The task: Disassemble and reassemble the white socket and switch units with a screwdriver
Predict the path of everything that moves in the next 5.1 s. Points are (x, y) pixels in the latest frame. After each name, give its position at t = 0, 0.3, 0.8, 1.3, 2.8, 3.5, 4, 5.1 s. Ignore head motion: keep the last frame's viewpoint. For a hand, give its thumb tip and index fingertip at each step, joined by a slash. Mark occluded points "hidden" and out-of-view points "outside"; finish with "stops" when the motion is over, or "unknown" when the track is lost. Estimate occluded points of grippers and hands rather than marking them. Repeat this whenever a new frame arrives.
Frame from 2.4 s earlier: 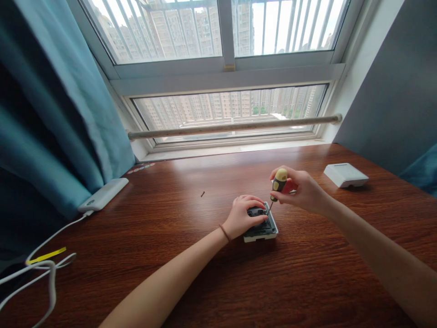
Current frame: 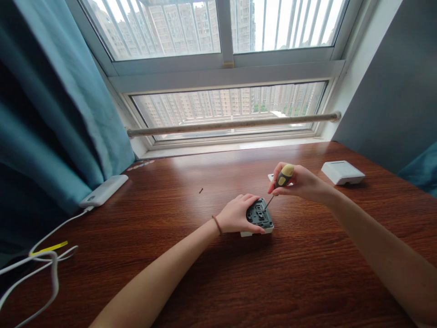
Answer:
right hand: (275, 193)/(277, 181) (268, 187)/(281, 182) (267, 185)/(279, 185) (268, 183)/(278, 184) (274, 177)/(282, 183) (270, 197)/(275, 188) (268, 183)/(281, 186) (266, 182)/(269, 176)

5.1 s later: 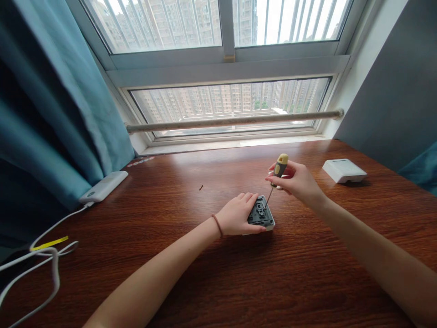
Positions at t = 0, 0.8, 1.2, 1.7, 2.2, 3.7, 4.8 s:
yellow and gray screwdriver: (277, 177) (273, 181) (274, 185) (277, 180) stops
right hand: (267, 179)/(270, 173) (271, 190)/(268, 177) (264, 187)/(270, 183) (268, 184)/(278, 184) (269, 189)/(269, 180) (268, 180)/(278, 181) (269, 191)/(275, 185)

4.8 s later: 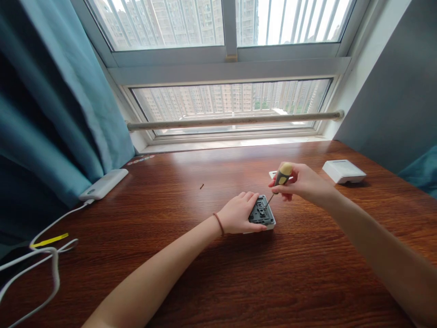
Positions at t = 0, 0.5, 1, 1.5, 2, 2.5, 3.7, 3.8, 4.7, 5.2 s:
yellow and gray screwdriver: (279, 182) (278, 179) (281, 183) (281, 182) (278, 181) (280, 181) (277, 181) (278, 182) (275, 182) (289, 171)
left hand: (268, 232)/(265, 197) (268, 232)/(264, 197) (268, 231)/(264, 197) (268, 231)/(264, 198) (267, 232)/(263, 197) (268, 232)/(265, 197) (267, 231)/(265, 197) (268, 232)/(265, 197) (267, 231)/(264, 196) (261, 216)/(255, 184)
right hand: (271, 190)/(277, 184) (279, 182)/(272, 167) (267, 184)/(270, 175) (270, 180)/(283, 177) (277, 185)/(275, 175) (271, 183)/(271, 169) (274, 187)/(271, 174) (275, 185)/(275, 178) (266, 185)/(279, 181) (285, 165)/(289, 159)

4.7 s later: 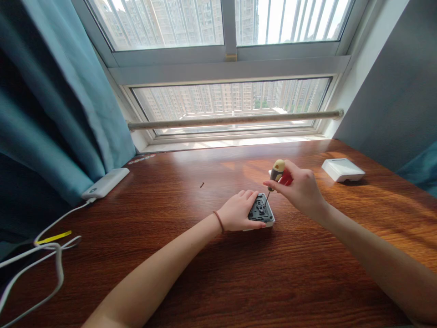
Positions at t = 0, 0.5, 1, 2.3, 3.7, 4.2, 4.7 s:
yellow and gray screwdriver: (274, 179) (287, 168) (305, 201) (283, 201) (272, 179) (268, 181) (265, 183)
small dark screw: (202, 185) (202, 185) hidden (239, 205) (244, 201) (245, 204) (245, 206)
left hand: (266, 228)/(263, 194) (260, 213)/(254, 182) (204, 183)/(199, 182) (241, 207)/(240, 204) (245, 205)/(239, 203) (247, 207)/(239, 206) (246, 209)/(240, 206)
right hand: (265, 182)/(278, 179) (283, 162)/(287, 156) (294, 185)/(298, 195) (284, 205)/(283, 197) (265, 181)/(269, 180) (262, 188)/(267, 182) (261, 190)/(265, 184)

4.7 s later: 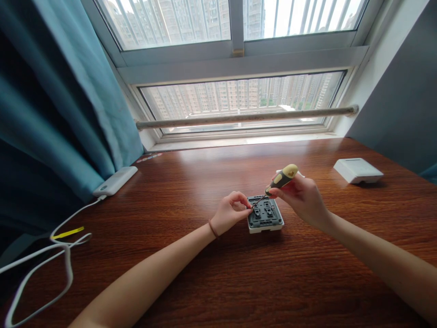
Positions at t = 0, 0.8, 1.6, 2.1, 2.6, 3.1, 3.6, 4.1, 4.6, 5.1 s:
yellow and gray screwdriver: (276, 184) (272, 188) (268, 182) (268, 185) (269, 183) (263, 185) (267, 183) (267, 184) (265, 182) (264, 179)
left hand: (254, 211)/(248, 208) (254, 216)/(254, 201) (254, 220)/(257, 199) (253, 235)/(256, 196) stops
right hand: (272, 192)/(276, 186) (269, 195)/(272, 192) (264, 189)/(270, 183) (259, 189)/(262, 179) (260, 187)/(273, 188) (265, 194)/(261, 190) (256, 188)/(268, 185) (259, 192)/(264, 178) (263, 190)/(260, 175) (260, 188)/(260, 176)

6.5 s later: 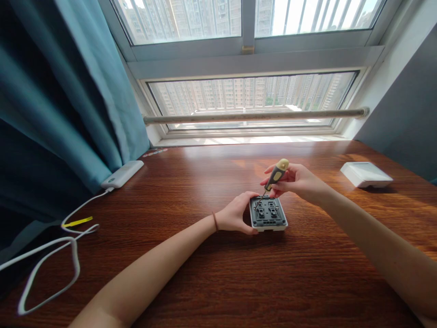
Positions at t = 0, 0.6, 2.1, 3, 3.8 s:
right hand: (272, 187)/(267, 175) (269, 187)/(266, 173) (272, 188)/(270, 179) (268, 189)/(269, 174) (263, 187)/(274, 184)

